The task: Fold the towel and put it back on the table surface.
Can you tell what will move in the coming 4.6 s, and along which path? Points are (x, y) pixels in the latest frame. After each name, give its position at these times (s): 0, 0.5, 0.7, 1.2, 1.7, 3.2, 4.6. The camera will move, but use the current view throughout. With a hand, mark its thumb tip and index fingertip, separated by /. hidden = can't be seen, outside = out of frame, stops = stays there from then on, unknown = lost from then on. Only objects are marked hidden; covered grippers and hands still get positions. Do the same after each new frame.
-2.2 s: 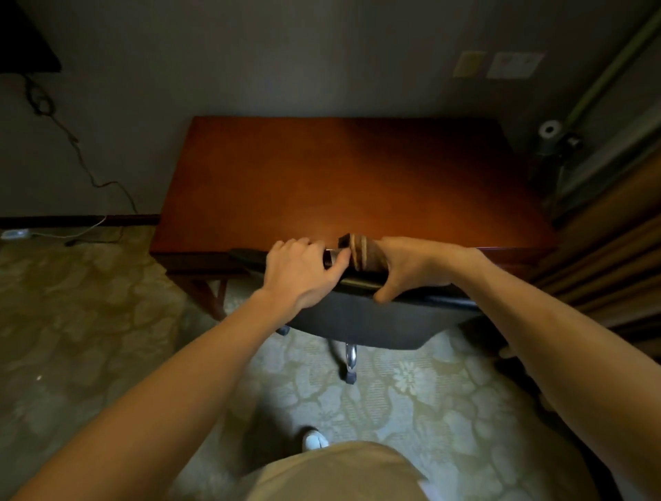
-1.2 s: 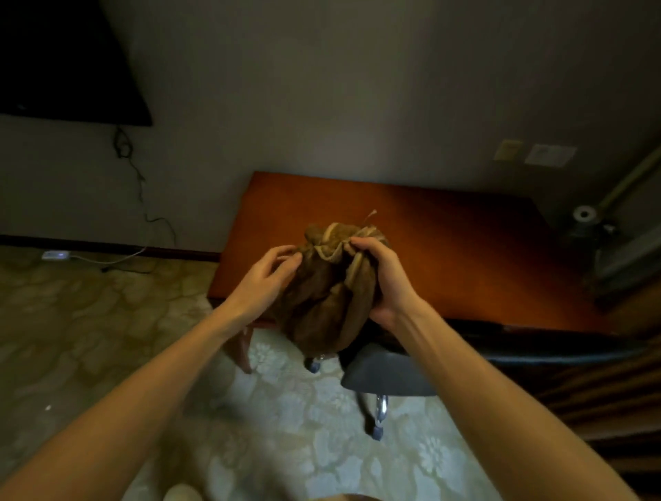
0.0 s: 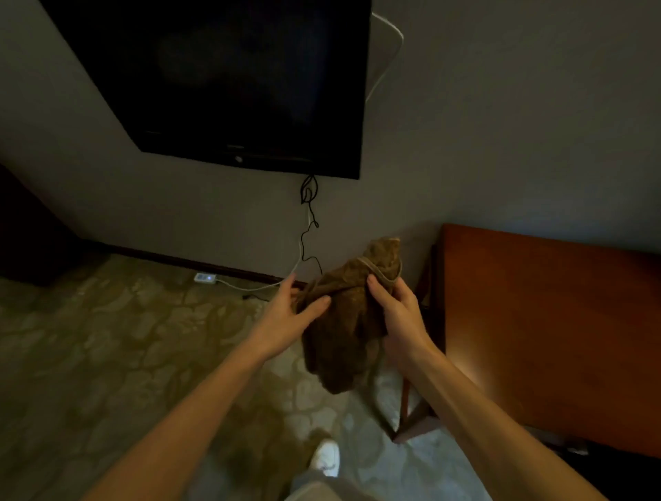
brown towel: (346, 315) (435, 260) (483, 269) (557, 176) (609, 166) (548, 251) (626, 217)
left hand: (328, 300)/(301, 273) (440, 252)/(423, 254) (486, 255)/(464, 258) (604, 170)/(608, 167) (655, 113)/outside (556, 210)/(547, 209) (629, 162)/(630, 159)
right hand: (366, 278)/(361, 267) (477, 258)/(473, 244) (526, 274)/(528, 253) (555, 228)/(621, 241) (564, 212)/(583, 219) outside outside

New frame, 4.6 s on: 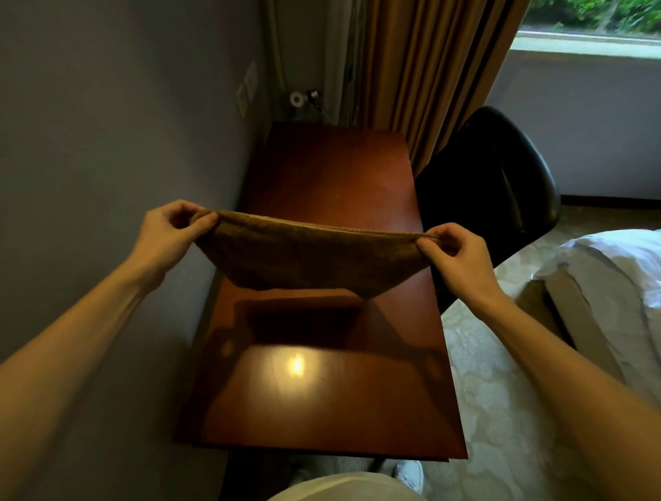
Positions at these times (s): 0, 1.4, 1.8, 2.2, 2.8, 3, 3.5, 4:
brown towel: (315, 256) (323, 344) (324, 365) (323, 357) (318, 352) (307, 356) (272, 371) (276, 363)
left hand: (215, 216)/(212, 213) (237, 404)/(245, 396) (322, 409)/(313, 392) (432, 419)/(399, 416) (394, 414)/(385, 417) (328, 408)/(324, 410) (224, 429)/(225, 429) (245, 417)/(224, 429)
right hand: (421, 239)/(424, 235) (405, 423)/(399, 420) (401, 371)/(398, 369) (394, 317)/(402, 310) (381, 296)/(387, 292) (351, 281)/(357, 272) (267, 295)/(274, 278) (295, 297)/(308, 279)

